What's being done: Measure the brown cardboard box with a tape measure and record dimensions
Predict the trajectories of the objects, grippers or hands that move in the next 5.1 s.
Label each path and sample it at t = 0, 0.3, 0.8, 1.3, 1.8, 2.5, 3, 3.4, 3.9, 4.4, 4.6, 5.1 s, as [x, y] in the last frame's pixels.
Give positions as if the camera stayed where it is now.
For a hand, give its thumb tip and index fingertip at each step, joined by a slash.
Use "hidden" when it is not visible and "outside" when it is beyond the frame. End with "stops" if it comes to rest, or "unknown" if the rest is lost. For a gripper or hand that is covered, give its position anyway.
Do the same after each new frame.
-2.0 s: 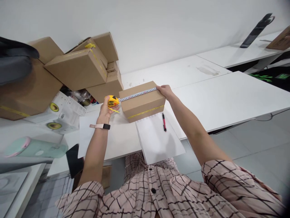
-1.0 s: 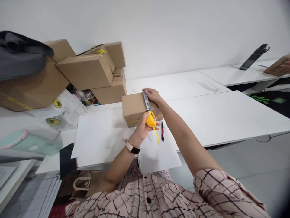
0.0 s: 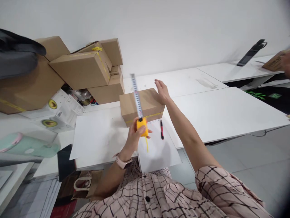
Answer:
brown cardboard box with yellow tape: [142, 107] [142, 107] [138, 100] [134, 98] [139, 101] [140, 105] stops
yellow tape measure: [142, 127] [125, 127] [126, 114] [119, 117] [114, 110] [129, 118] [151, 137] [153, 138] [153, 138] [153, 139] [136, 142] [111, 122]
left hand: [145, 124]/[142, 119] [128, 127]/[123, 122] [130, 114]/[125, 108] [125, 116]/[118, 112] [118, 109]/[114, 103] [135, 122]/[129, 113] [155, 138]/[152, 131] [160, 139]/[155, 133] [161, 140]/[155, 133] [159, 141]/[154, 133] [140, 145]/[136, 133] [110, 120]/[111, 117]
right hand: [156, 82]/[153, 81] [164, 97]/[160, 97] [148, 89]/[147, 90] [154, 93]/[153, 91] [155, 84]/[158, 81] [153, 89]/[149, 88] [150, 92]/[145, 86] [149, 91]/[144, 88] [150, 91]/[144, 88] [150, 92]/[144, 88] [152, 92]/[147, 84] [157, 94]/[160, 85]

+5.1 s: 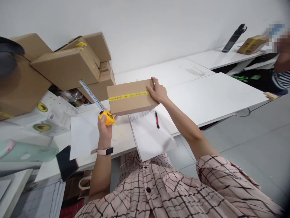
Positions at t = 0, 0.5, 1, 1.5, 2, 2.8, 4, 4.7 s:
yellow tape measure: [107, 118] [110, 121] [138, 148] [145, 151] [117, 102] [117, 96] stops
red and black pen: [157, 120] [157, 120] [157, 120] [157, 120] [157, 120] [159, 108] stops
left hand: [105, 115]/[106, 112] [110, 117]/[108, 117] [141, 156]/[139, 139] [148, 160]/[142, 133] [126, 108]/[112, 92] [155, 126]/[154, 119] stops
right hand: [148, 85]/[150, 77] [144, 98]/[147, 91] [168, 98]/[161, 96] [164, 113]/[166, 115] [156, 118]/[159, 116] [155, 106]/[155, 109] [154, 111]/[157, 113] [154, 111]/[158, 113]

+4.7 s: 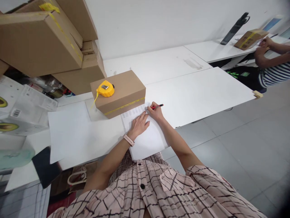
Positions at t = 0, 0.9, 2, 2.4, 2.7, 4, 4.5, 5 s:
yellow tape measure: [106, 89] [106, 89] [106, 89] [108, 89] [106, 87] [74, 100] hidden hidden
red and black pen: [156, 107] [156, 107] [157, 117] [150, 125] stops
left hand: [148, 122]/[148, 115] [148, 122]/[148, 115] [143, 119]/[146, 116] [115, 94]/[103, 83] [113, 92]/[103, 84] [69, 96]/[74, 96] unknown
right hand: [149, 107]/[153, 109] [149, 107]/[153, 109] [155, 114]/[152, 111] [160, 117]/[154, 112] [159, 117]/[155, 115] [135, 78]/[137, 76] [134, 80]/[140, 83] [135, 80]/[139, 84]

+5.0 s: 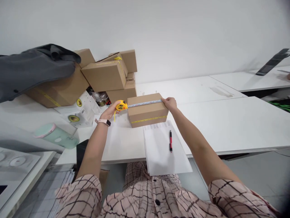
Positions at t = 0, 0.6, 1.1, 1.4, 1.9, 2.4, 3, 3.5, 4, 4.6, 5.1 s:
brown cardboard box with yellow tape: [147, 110] [147, 110] [147, 110] [147, 110] [147, 110] [147, 110] [147, 108] [146, 101] [145, 101] [144, 102] [143, 107]
yellow tape measure: hidden [148, 123] [156, 121] [161, 120] [160, 122] [157, 122] [127, 115] [153, 121] [158, 128] [159, 128] [141, 142]
right hand: [162, 99]/[165, 102] [154, 87]/[152, 89] [149, 96]/[147, 96] [149, 95]/[147, 94] [149, 95]/[148, 93] [152, 90]/[150, 88] [161, 95]/[162, 94] [158, 85]/[156, 90] [153, 85]/[155, 91] [153, 85]/[155, 91] [153, 94]/[157, 95]

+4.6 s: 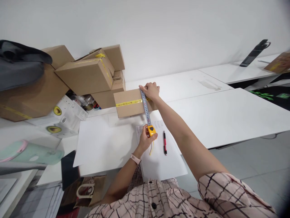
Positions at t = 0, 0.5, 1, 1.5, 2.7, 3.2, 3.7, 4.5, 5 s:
brown cardboard box with yellow tape: [134, 103] [133, 109] [136, 108] stops
yellow tape measure: [151, 131] [131, 151] [142, 176] [134, 152] [116, 138] stops
red and black pen: [164, 143] [164, 143] [164, 143] [165, 145] [172, 121] stops
left hand: [157, 133]/[150, 125] [137, 154]/[129, 141] [146, 188]/[144, 164] [140, 159]/[130, 138] [169, 141]/[167, 133] stops
right hand: [140, 85]/[144, 91] [142, 95]/[146, 96] [170, 116]/[162, 119] [160, 134]/[162, 136] [164, 122]/[169, 125] stops

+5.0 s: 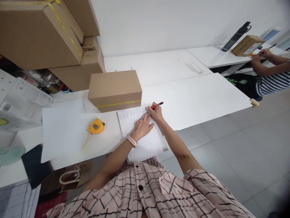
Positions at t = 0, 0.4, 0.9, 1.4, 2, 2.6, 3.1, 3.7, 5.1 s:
red and black pen: [156, 106] [157, 106] [157, 106] [158, 106] [158, 105] [156, 106] [158, 105] [160, 116] hidden
left hand: [153, 124]/[151, 117] [153, 124]/[151, 117] [153, 124]/[151, 117] [153, 124]/[151, 117] [153, 124]/[151, 117] [153, 124]/[151, 117] [153, 124]/[151, 117] [113, 124]/[112, 118] unknown
right hand: [149, 108]/[153, 110] [149, 107]/[153, 110] [150, 107]/[154, 110] [150, 107]/[154, 110] [150, 107]/[154, 110] [149, 107]/[152, 110] [149, 106]/[153, 110] [162, 116]/[156, 111] [138, 79]/[141, 77]

